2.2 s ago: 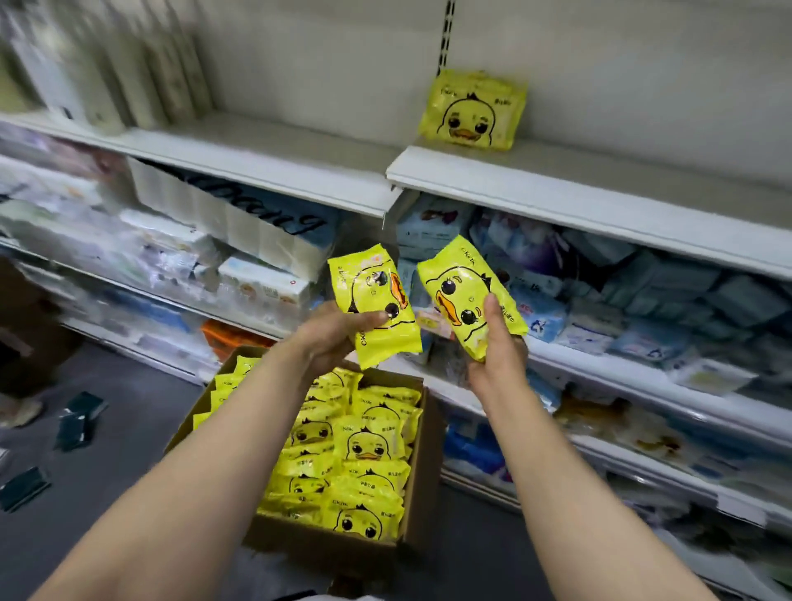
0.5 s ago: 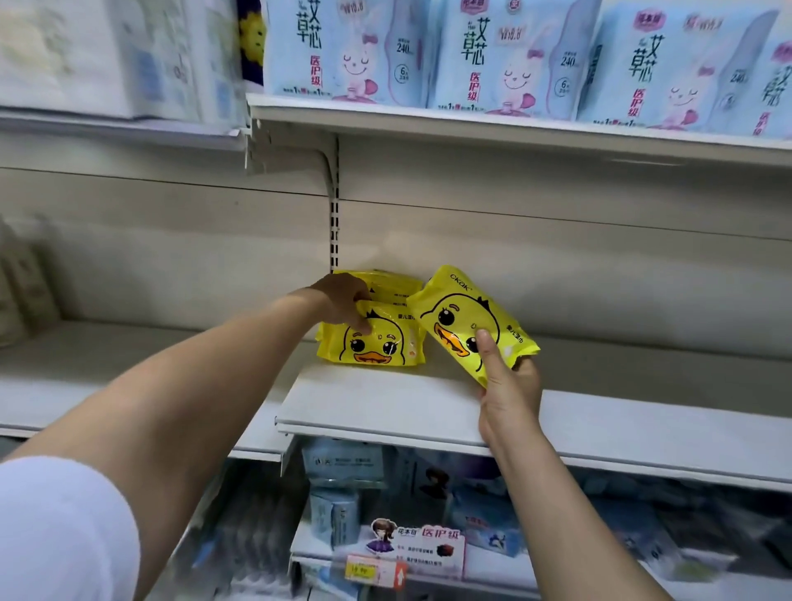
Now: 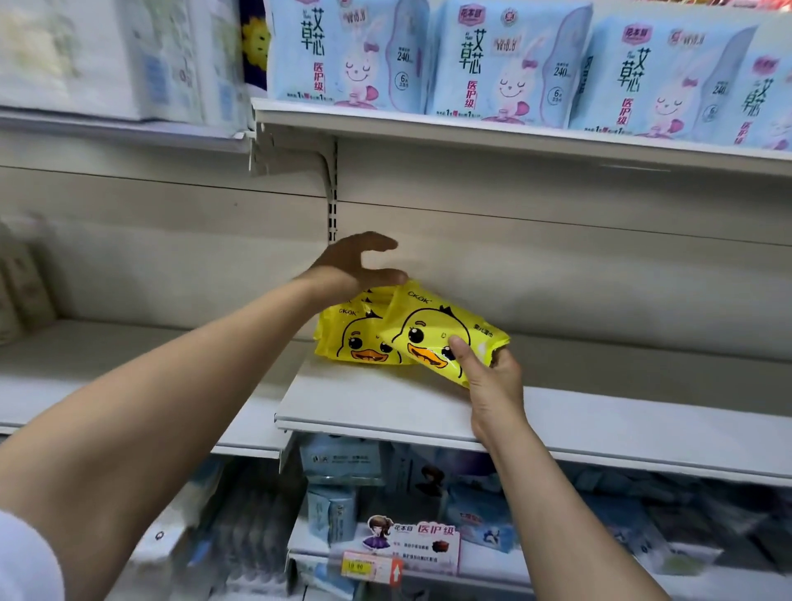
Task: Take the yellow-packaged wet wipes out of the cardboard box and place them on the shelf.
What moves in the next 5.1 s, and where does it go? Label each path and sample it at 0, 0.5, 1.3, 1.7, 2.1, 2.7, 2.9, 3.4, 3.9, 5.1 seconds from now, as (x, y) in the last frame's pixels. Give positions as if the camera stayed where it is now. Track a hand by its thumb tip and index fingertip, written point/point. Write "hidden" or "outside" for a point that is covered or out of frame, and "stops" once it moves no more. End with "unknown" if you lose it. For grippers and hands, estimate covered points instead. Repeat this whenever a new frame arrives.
yellow duck wet wipes pack: (443, 335) (395, 355) (377, 351) (381, 330) stops
yellow duck wet wipes pack: hidden hidden hidden hidden outside outside outside outside outside (360, 364)
yellow duck wet wipes pack: outside outside outside outside outside outside outside outside outside (505, 349)
left hand: (406, 276)/(397, 242) (394, 354)/(402, 311) (371, 348)/(361, 296) (313, 378)/(271, 350) outside outside outside outside outside (352, 374)/(356, 330)
right hand: (450, 340)/(463, 333) (426, 352)/(435, 340) (432, 345)/(445, 337) (376, 422)/(393, 410) outside outside outside outside outside (495, 366)/(510, 353)

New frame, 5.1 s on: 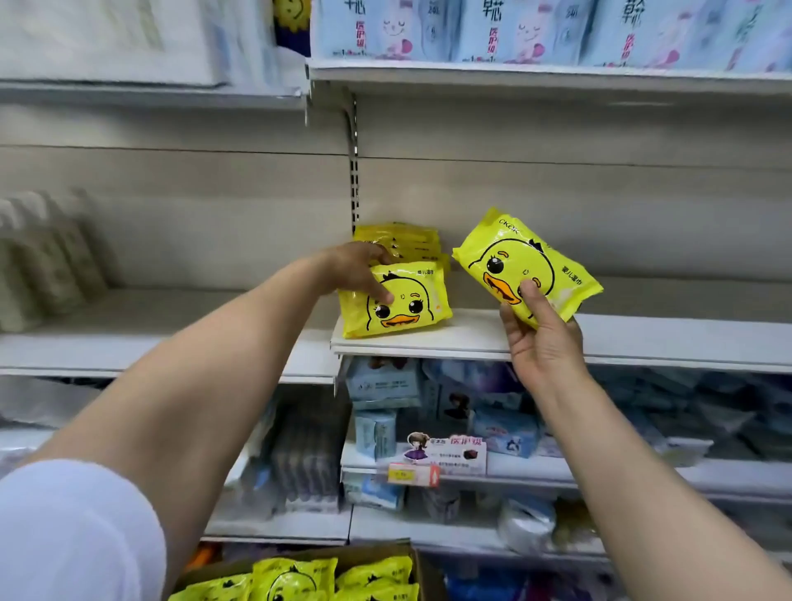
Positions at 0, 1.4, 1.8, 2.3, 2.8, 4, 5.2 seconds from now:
yellow duck wet wipes pack: (396, 300) (410, 308) stops
yellow duck wet wipes pack: (526, 269) (519, 242) (520, 241) (495, 244) (487, 247) (474, 254) (474, 254)
left hand: (393, 304)/(391, 269) (497, 242)/(497, 215) (503, 243)/(497, 227) (476, 245)/(467, 227) (468, 244)/(462, 228) (348, 253)/(335, 249) outside
right hand: (519, 282)/(530, 273) (523, 252)/(527, 246) (528, 237)/(528, 242) (512, 236)/(504, 242) (503, 249)/(500, 239) (388, 257)/(403, 248) outside

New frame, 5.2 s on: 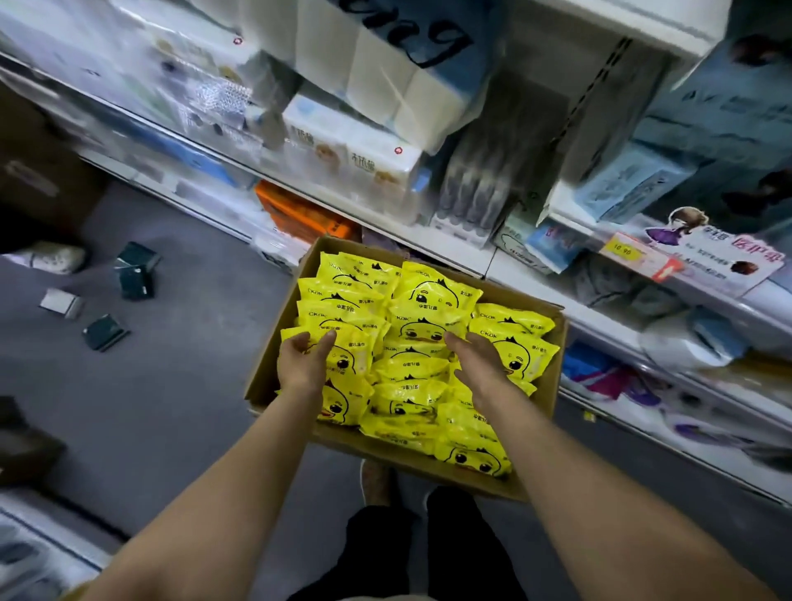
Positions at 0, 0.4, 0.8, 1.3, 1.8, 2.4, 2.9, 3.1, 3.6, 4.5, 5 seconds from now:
yellow duck wet wipes pack: (332, 351) (328, 351) (327, 351) (332, 357) (333, 340) (469, 256) hidden hidden hidden hidden hidden
yellow duck wet wipes pack: (426, 326) (420, 326) (420, 323) (419, 326) (439, 337) (614, 275) outside outside hidden hidden outside
left hand: (333, 331)/(310, 336) (321, 340)/(285, 342) (319, 336)/(289, 341) (324, 347)/(302, 347) (325, 326)/(316, 329) (457, 256)/(444, 240) outside/(720, 21) outside unknown
right hand: (445, 332)/(465, 333) (427, 331)/(451, 324) (425, 316)/(464, 310) (418, 340)/(448, 327) (462, 327)/(480, 345) (582, 289)/(608, 283) outside outside unknown

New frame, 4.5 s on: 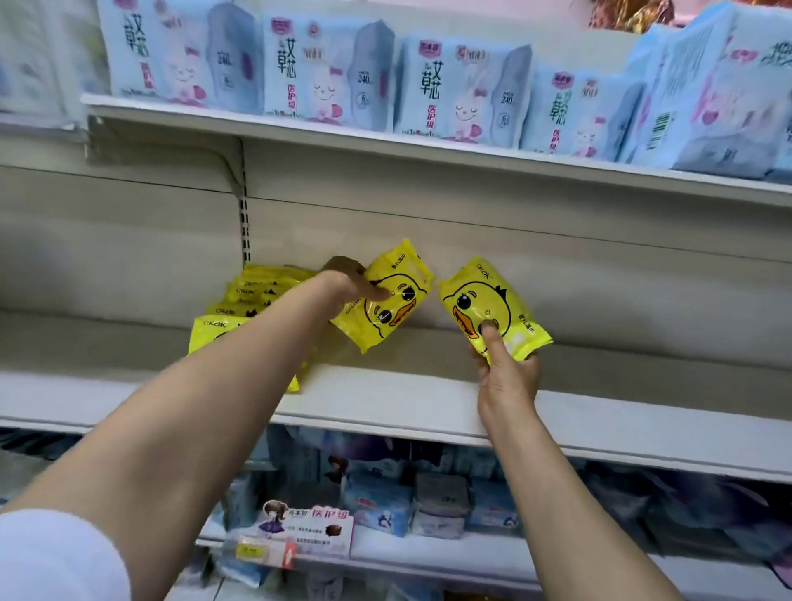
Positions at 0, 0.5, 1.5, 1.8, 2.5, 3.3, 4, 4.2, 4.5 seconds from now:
yellow duck wet wipes pack: (384, 295) (374, 276) (364, 288) (357, 294) (357, 294) (357, 294) hidden hidden hidden
yellow duck wet wipes pack: (493, 311) (472, 309) (454, 315) (451, 316) (412, 324) (366, 324) (386, 307) stops
left hand: (393, 297)/(375, 288) (376, 295)/(371, 281) (365, 307)/(360, 277) (381, 295)/(366, 263) (404, 315)/(411, 296) (363, 311)/(369, 292) (273, 286)/(255, 261) (102, 408)/(87, 397) outside
right hand: (483, 324)/(502, 316) (469, 311)/(486, 307) (455, 319)/(465, 312) (453, 318)/(463, 312) (432, 322)/(436, 317) (435, 324)/(438, 321) (302, 352)/(311, 345) (168, 490)/(176, 480) outside

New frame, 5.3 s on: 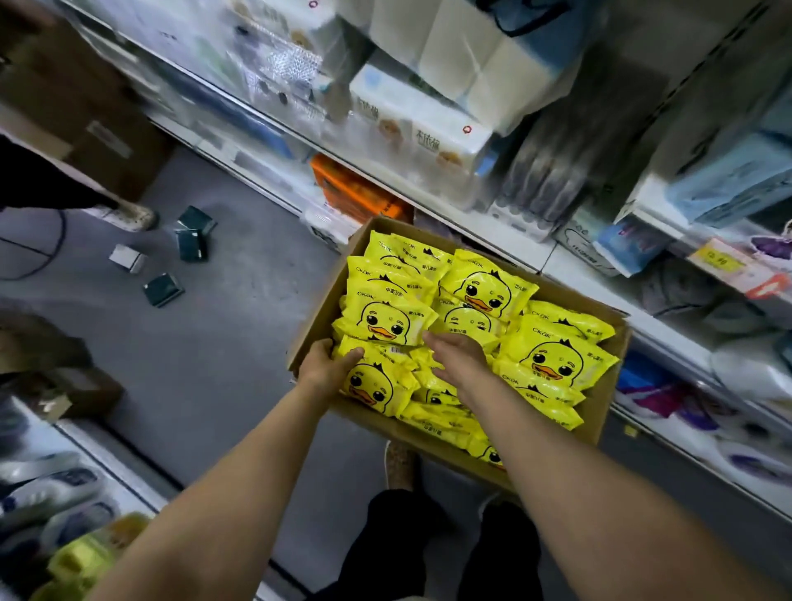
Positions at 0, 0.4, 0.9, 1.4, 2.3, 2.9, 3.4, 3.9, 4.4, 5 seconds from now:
yellow duck wet wipes pack: (375, 380) (372, 379) (376, 380) (436, 358) (753, 402) hidden hidden hidden hidden hidden
yellow duck wet wipes pack: (385, 318) (383, 320) (413, 325) (520, 313) outside hidden hidden hidden hidden hidden
left hand: (364, 348)/(331, 343) (366, 359)/(344, 344) (365, 367)/(345, 369) (410, 325)/(394, 321) (731, 344)/(694, 326) outside unknown
right hand: (422, 332)/(432, 337) (403, 319)/(417, 315) (449, 310)/(451, 314) (552, 312)/(546, 322) outside unknown

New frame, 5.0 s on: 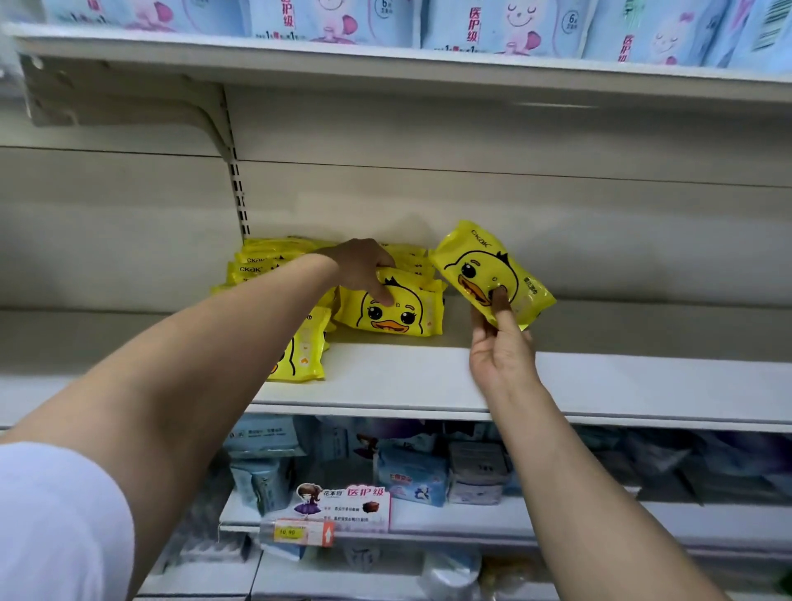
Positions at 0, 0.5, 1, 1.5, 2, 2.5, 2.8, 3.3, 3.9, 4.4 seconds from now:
yellow duck wet wipes pack: (391, 305) (384, 307) (374, 308) hidden hidden hidden hidden hidden hidden hidden
yellow duck wet wipes pack: (491, 275) (490, 278) (441, 288) (399, 318) (388, 325) (401, 320) (401, 320) (401, 320) hidden hidden
left hand: (392, 303)/(391, 282) (384, 305)/(376, 271) (429, 232)/(420, 204) (403, 291)/(405, 277) (390, 302)/(388, 280) (384, 258)/(362, 228) (281, 288)/(262, 275) outside outside outside
right hand: (492, 290)/(498, 289) (491, 291)/(497, 291) (449, 300)/(458, 292) (440, 297)/(440, 295) (424, 308)/(426, 297) (441, 294)/(462, 273) (305, 317)/(325, 293) (148, 594)/(156, 590) outside outside

